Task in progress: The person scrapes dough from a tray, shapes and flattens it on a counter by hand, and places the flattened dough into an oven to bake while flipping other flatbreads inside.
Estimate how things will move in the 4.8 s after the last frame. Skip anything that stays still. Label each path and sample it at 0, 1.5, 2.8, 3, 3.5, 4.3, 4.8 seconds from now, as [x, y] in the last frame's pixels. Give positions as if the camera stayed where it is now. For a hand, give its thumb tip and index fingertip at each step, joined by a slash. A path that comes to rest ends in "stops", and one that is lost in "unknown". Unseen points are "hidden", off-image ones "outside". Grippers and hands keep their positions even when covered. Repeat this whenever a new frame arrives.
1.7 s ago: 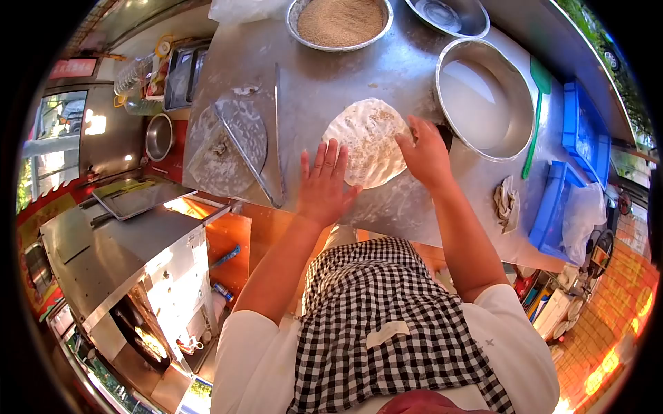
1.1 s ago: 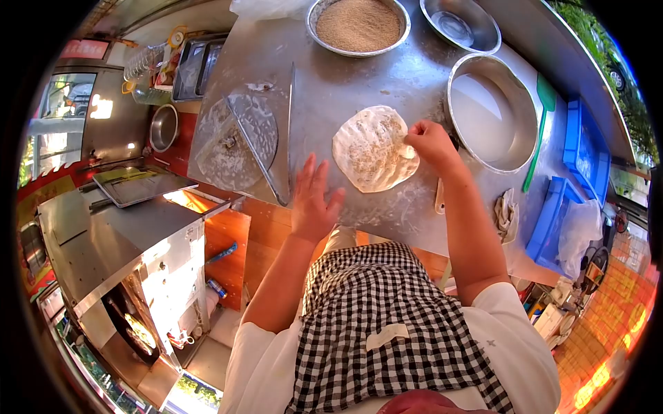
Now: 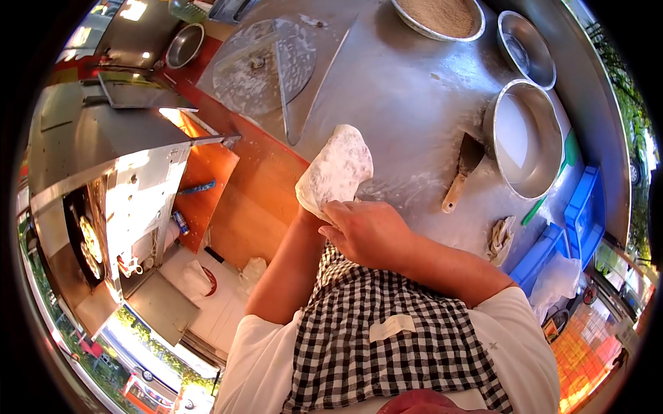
flattened raw dough round: [335, 172] [112, 325] [103, 320] [105, 319] [107, 312] [104, 313] [109, 310]
browned flatbread: hidden [72, 307] [85, 280] [89, 270] [93, 263] [78, 290] [86, 268]
left hand: [339, 168]/[348, 147] [112, 334]/[103, 319] [101, 322]/[96, 314] [103, 319]/[99, 311] [104, 316]/[102, 305] [102, 317]/[100, 306] [105, 310]/[103, 300]
right hand: [327, 231]/[336, 217] [114, 291]/[110, 285] [77, 262]/[75, 253] [80, 255]/[79, 246] [83, 250]/[83, 243] [72, 284]/[71, 279] [89, 265]/[93, 261]

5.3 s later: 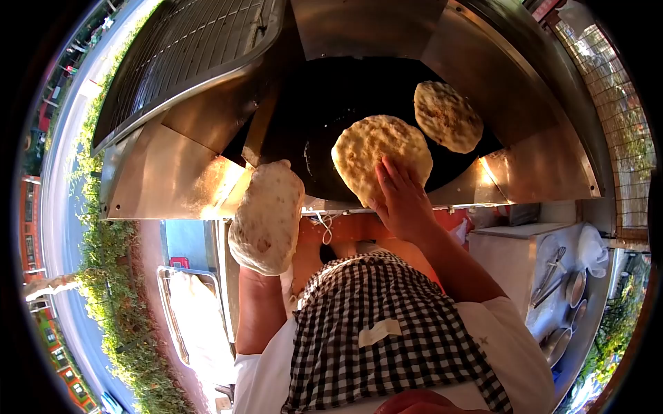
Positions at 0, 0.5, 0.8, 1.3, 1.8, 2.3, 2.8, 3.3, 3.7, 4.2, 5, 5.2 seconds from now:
flattened raw dough round: [266, 217] [269, 204] [279, 178] [299, 142] [289, 139] [316, 138] [323, 145] [333, 145] [337, 147] [345, 149] [358, 148] [362, 151]
browned flatbread: [381, 160] [392, 143] [403, 137] [448, 113] stops
left hand: [266, 193]/[274, 167] [268, 185]/[273, 155] [283, 159]/[288, 130] [287, 122]/[302, 103] [302, 138]/[305, 124] [345, 135]/[344, 111] [336, 130]/[310, 104] [328, 154]/[303, 126] [322, 177]/[296, 139] [339, 200]/[324, 158] [405, 179]/[401, 137] [394, 151]/[377, 113]
right hand: [375, 197]/[382, 163] [394, 192]/[396, 167] [414, 189]/[415, 169] [427, 180]/[426, 166] [444, 179]/[443, 167] [443, 180]/[443, 170] [439, 183]/[438, 174] [437, 195]/[435, 187] [424, 197]/[423, 188] [420, 205]/[418, 197] [421, 209]/[419, 201] [426, 212]/[424, 203]

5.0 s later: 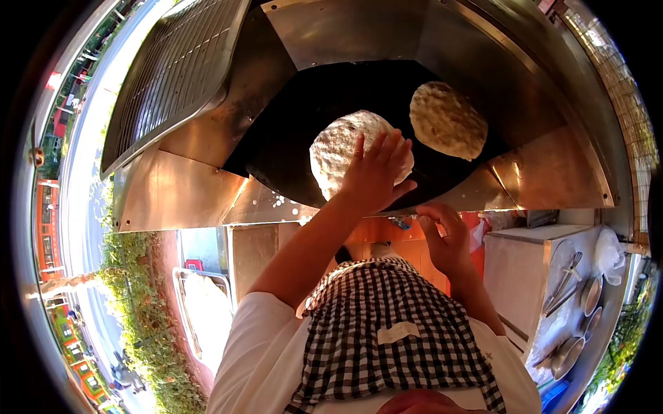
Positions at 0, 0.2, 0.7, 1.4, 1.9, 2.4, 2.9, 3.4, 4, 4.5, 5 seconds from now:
flattened raw dough round: [360, 155] [365, 157] [375, 158] [388, 152] [400, 155] [408, 153] [414, 149] [421, 145] [426, 136] [434, 135] [442, 129]
left hand: [409, 186]/[405, 143] [399, 157]/[380, 118] [396, 172]/[391, 136] [411, 209]/[416, 169] [386, 166]/[376, 131] [401, 155]/[392, 121] [391, 166]/[388, 132] [421, 188]/[423, 154] [474, 172]/[475, 136] [427, 143]/[418, 110] [439, 185]/[443, 151]
right hand: [423, 219]/[421, 210] [430, 221]/[428, 212] [433, 219]/[431, 211] [429, 200]/[432, 179] [416, 209]/[425, 179] [428, 202]/[436, 175] [432, 206]/[442, 179] [451, 185]/[460, 165] [480, 196]/[484, 180] [478, 195]/[482, 182] [478, 189]/[481, 177]

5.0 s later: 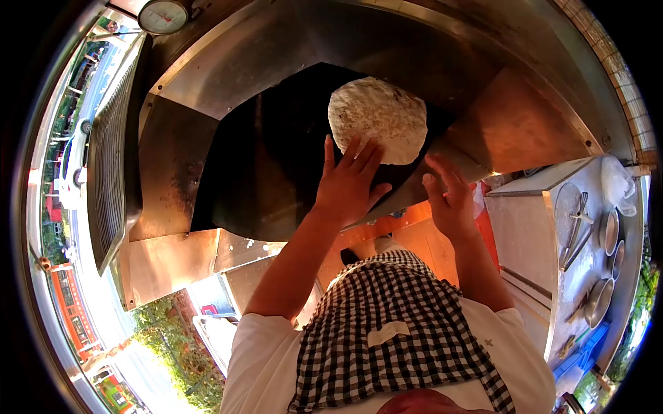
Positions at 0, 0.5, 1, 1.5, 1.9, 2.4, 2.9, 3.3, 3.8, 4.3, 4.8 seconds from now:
flattened raw dough round: [377, 120] [379, 115] [384, 109] [388, 103] [391, 83] [391, 83] [391, 83] [391, 83] [391, 83] [391, 83] hidden
left hand: [387, 184]/[379, 147] [430, 166]/[426, 122] [424, 162]/[416, 122] [385, 148]/[369, 111] [365, 235]/[360, 198] [312, 292]/[296, 269] [377, 326]/[362, 308] [417, 339]/[412, 322] [447, 350]/[454, 334] [531, 349]/[541, 335] [556, 334]/[563, 322]
right hand: [429, 177]/[430, 161] [444, 175]/[446, 159] [454, 175]/[455, 161] [456, 194]/[458, 178] [439, 241]/[443, 225] [447, 279]/[452, 262] [504, 297]/[508, 280] [526, 326]/[532, 312] [532, 370]/[539, 361] [557, 383]/[560, 379] [572, 368]/[575, 366]

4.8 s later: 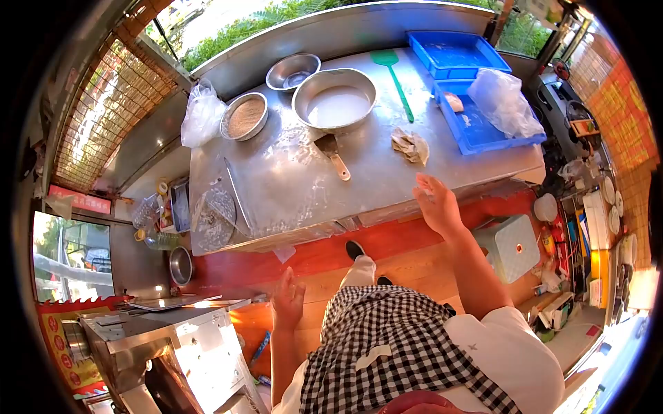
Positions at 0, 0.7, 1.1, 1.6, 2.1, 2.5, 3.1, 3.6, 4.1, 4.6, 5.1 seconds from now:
metal scraper with wooden handle: [333, 155] [333, 157] [353, 110] [407, 95] [473, 97] [450, 90] [462, 91] [452, 94] [459, 93] [454, 88] [483, 99]
left hand: [303, 285]/[290, 270] [272, 145]/[268, 138] [315, 99]/[309, 94] [337, 111]/[332, 113] [419, 72]/[415, 70] [442, 95]/[432, 84] stops
right hand: [415, 191]/[418, 176] [340, 151]/[344, 145] [356, 106]/[358, 102] [428, 86]/[425, 81] [485, 83]/[485, 88] [457, 69]/[459, 74] [471, 72]/[470, 77] [456, 78]/[453, 82] [459, 75]/[459, 81] [457, 72]/[456, 79] [494, 85]/[491, 87]

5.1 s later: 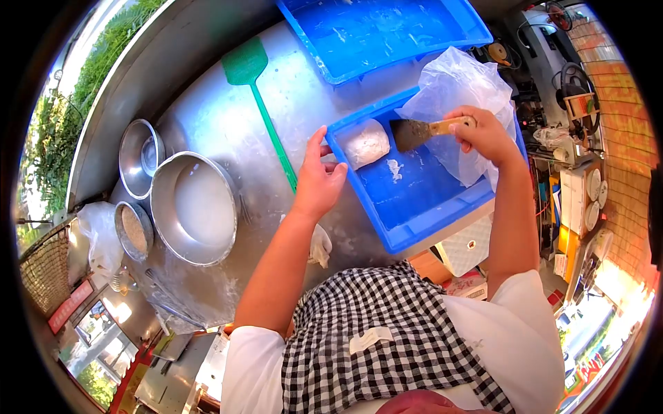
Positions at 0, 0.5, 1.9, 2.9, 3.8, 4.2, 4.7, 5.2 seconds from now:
metal scraper with wooden handle: [428, 129] [392, 131] [240, 215] [188, 201] [194, 232] [193, 264] [191, 300] [197, 290]
small white dough lump: [365, 144] [357, 148] [195, 208] [197, 207] [166, 275] [191, 277] [195, 280] [192, 293]
left hand: [343, 166]/[322, 129] [342, 167]/[320, 132] [188, 206]/[181, 202] [179, 216]/[181, 212] [162, 280]/[154, 268] [196, 276]/[174, 280] [191, 284]/[174, 282] [191, 289]/[177, 286]
right hand: [454, 126]/[448, 121] [406, 130]/[399, 126] [268, 227]/[265, 203] [185, 197]/[190, 186] [203, 232]/[205, 216] [200, 271]/[201, 254] [196, 307]/[195, 293] [198, 288]/[200, 279]

